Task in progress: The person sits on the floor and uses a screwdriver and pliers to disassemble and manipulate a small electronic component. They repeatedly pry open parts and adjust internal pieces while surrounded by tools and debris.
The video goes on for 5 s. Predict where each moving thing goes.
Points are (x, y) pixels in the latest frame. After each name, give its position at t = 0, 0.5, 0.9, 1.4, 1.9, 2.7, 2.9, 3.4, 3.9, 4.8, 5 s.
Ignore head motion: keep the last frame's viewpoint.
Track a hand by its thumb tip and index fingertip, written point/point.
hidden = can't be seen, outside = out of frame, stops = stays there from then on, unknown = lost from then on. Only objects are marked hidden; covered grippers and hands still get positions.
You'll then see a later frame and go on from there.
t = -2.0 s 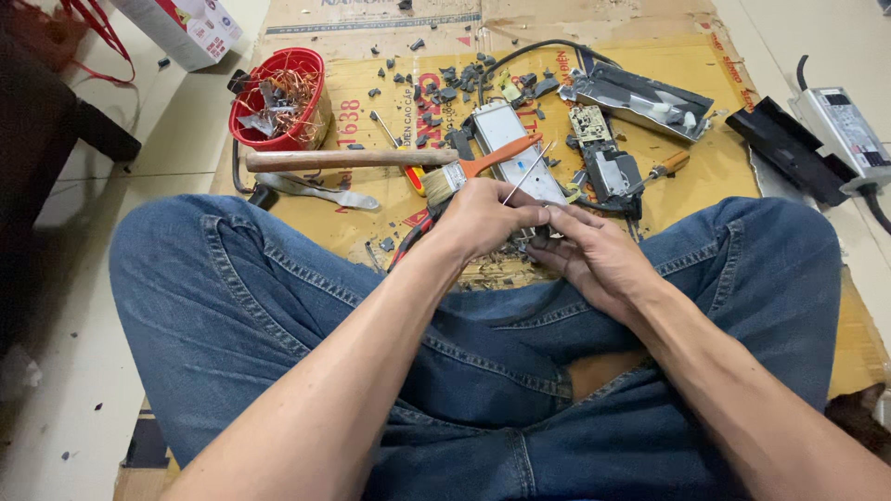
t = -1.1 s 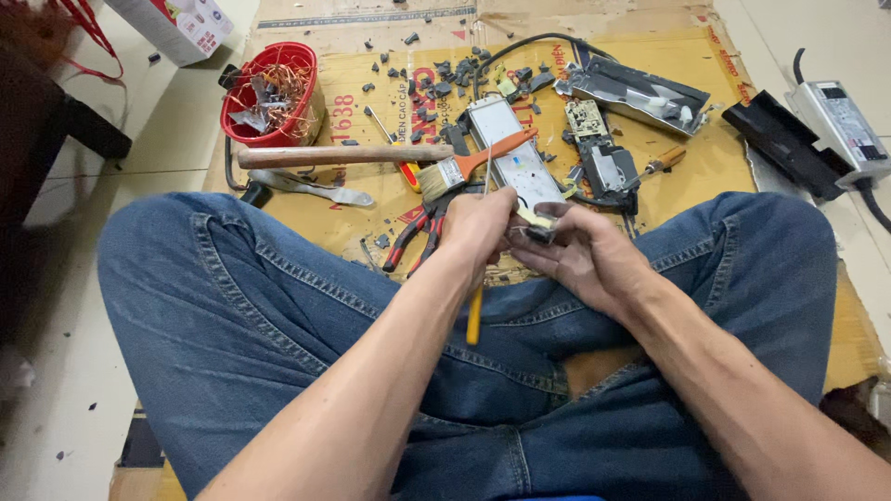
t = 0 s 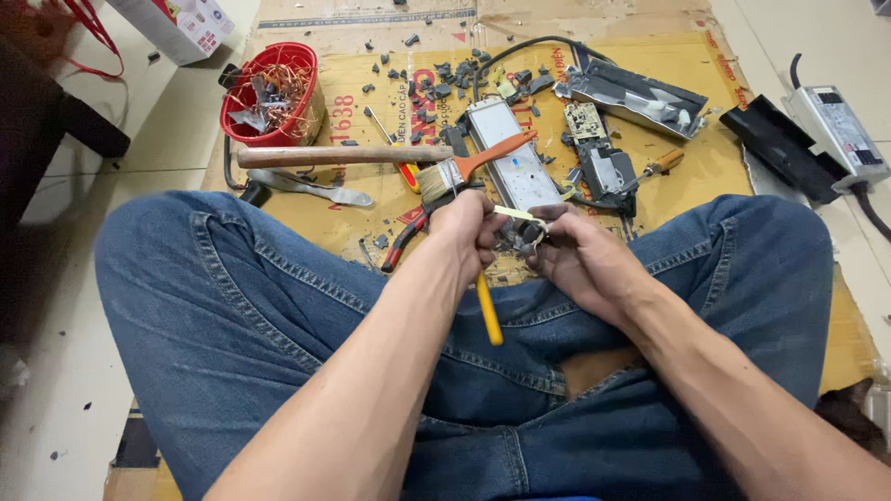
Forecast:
yellow-handled knife: (475, 256) (462, 290) (486, 287) (481, 275) (447, 240) (448, 204) (464, 208) (508, 219) (532, 230) (544, 247) (545, 247)
small tape-wrapped transformer coil: (532, 232) (555, 213) (541, 221) (536, 222) (531, 240) (546, 211) (562, 206) (565, 202) (571, 210) (576, 223) (579, 224)
left hand: (489, 209)/(493, 213) (480, 247)/(472, 248) (520, 235)/(527, 238) (533, 233)/(522, 222) (481, 197)/(478, 207) (498, 197)/(494, 214) (518, 168)/(503, 193) (538, 199)/(549, 186) (559, 218)/(566, 198) (576, 227)/(571, 206) (577, 229)/(574, 208)
right hand: (543, 231)/(534, 213) (567, 217)/(569, 206) (541, 204)/(555, 211) (537, 211)/(542, 212) (525, 223)/(541, 217) (562, 194)/(544, 210) (576, 193)/(553, 207) (576, 181)/(557, 209) (581, 183)/(560, 215) (570, 206)/(589, 235) (567, 204)/(584, 232)

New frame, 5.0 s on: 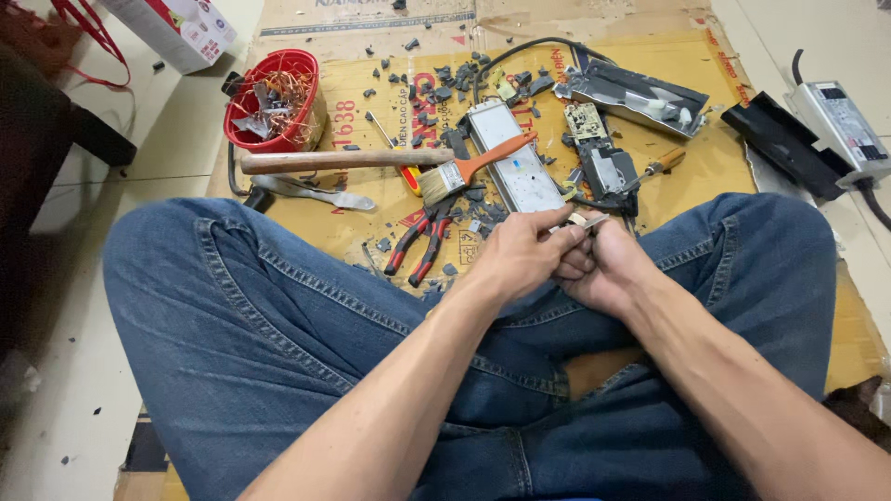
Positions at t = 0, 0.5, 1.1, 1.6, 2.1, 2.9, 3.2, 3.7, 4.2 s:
yellow-handled knife: (546, 248) (533, 257) (523, 242) (515, 230) (505, 214) (509, 223) stops
small tape-wrapped transformer coil: (579, 224) (579, 222) (540, 222) (548, 216) (537, 213) stops
left hand: (578, 229)/(574, 208) (583, 228)/(577, 202) (522, 181)/(532, 184) (530, 199)/(541, 210) (524, 191)/(519, 196) (526, 190)/(529, 194) (523, 203)/(533, 199) (520, 196)/(533, 197) (533, 220)/(529, 203)
right hand: (567, 204)/(585, 232) (582, 198)/(579, 229) (545, 211)/(537, 219) (550, 216)/(555, 210) (545, 215)/(554, 213) (541, 202)/(548, 201) (539, 217)/(545, 202) (537, 215)/(545, 204) (545, 205)/(547, 209)

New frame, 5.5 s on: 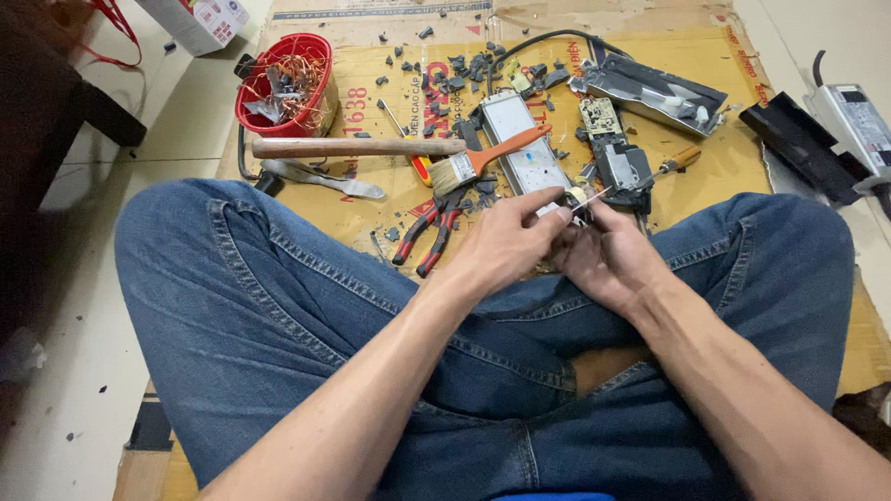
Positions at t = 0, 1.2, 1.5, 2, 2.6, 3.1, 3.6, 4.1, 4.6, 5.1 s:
yellow-handled knife: (543, 231) (548, 230) (547, 225) (555, 226) (551, 230) (554, 228) (539, 231) (518, 228) (513, 233) (491, 226)
small tape-wrapped transformer coil: (576, 206) (581, 214) (579, 215) (579, 212) (579, 220) (585, 217) (574, 211) (577, 214) (572, 214) (532, 232)
left hand: (561, 212)/(564, 192) (579, 218)/(574, 199) (576, 213)/(581, 200) (580, 219)/(572, 197) (565, 206)/(567, 196) (575, 210)/(573, 192) (559, 200)/(564, 192) (582, 211)/(556, 196) (545, 195)/(547, 207) (529, 202)/(528, 205)
right hand: (585, 185)/(561, 199) (583, 191)/(565, 207) (584, 191)/(564, 205) (582, 185)/(561, 204) (587, 190)/(565, 195) (588, 185)/(557, 198) (585, 191)/(560, 207) (580, 180)/(561, 209) (581, 184)/(553, 210) (538, 218)/(538, 223)

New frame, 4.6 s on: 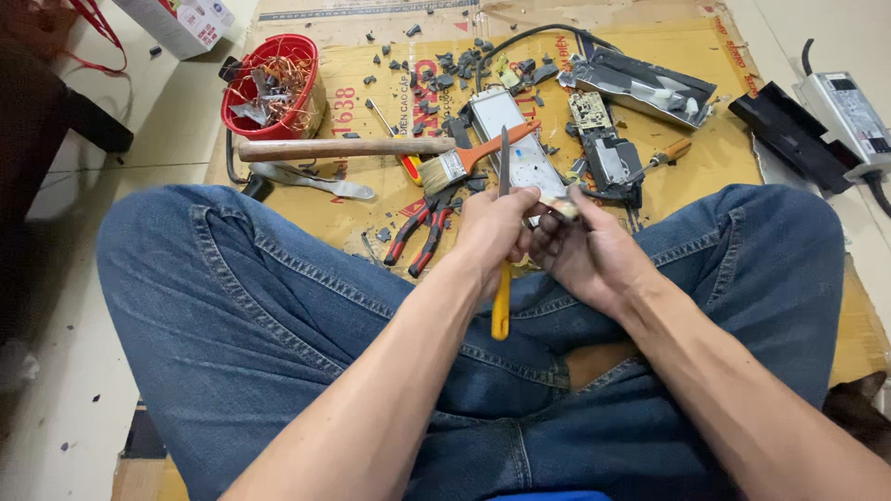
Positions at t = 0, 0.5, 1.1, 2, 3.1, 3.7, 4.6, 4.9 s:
yellow-handled knife: (503, 231) (481, 224) (455, 235) (470, 266) (446, 271) (464, 270) stops
small tape-wrapped transformer coil: (561, 210) (522, 229) (524, 227) (538, 211) (526, 211) (504, 238) stops
left hand: (534, 192)/(537, 204) (518, 199)/(518, 203) (484, 205)/(484, 216) (491, 228)/(489, 233) (462, 243)/(455, 219) (501, 231)/(502, 229) (491, 235)/(489, 227) (491, 236)/(493, 223)
right hand: (570, 180)/(543, 207) (528, 216)/(529, 220) (528, 241)/(533, 217) (538, 212)/(546, 192) (537, 207)/(539, 211) (510, 237)/(514, 231) (517, 220)/(522, 215) (508, 238)/(516, 225)

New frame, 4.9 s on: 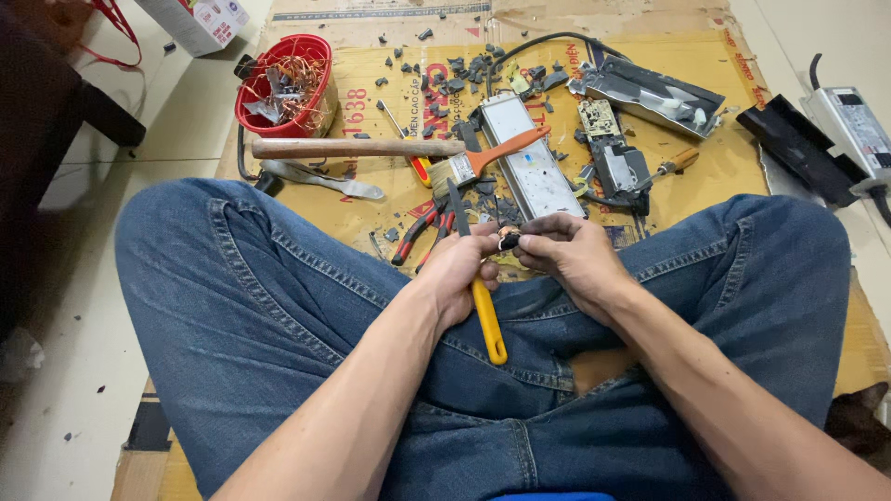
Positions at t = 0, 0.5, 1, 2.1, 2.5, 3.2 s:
right hand: (517, 240)/(525, 228) (536, 226)/(530, 220) (519, 235)/(523, 227) (509, 243)/(517, 231) (513, 238)/(516, 229) (519, 239)/(518, 228)

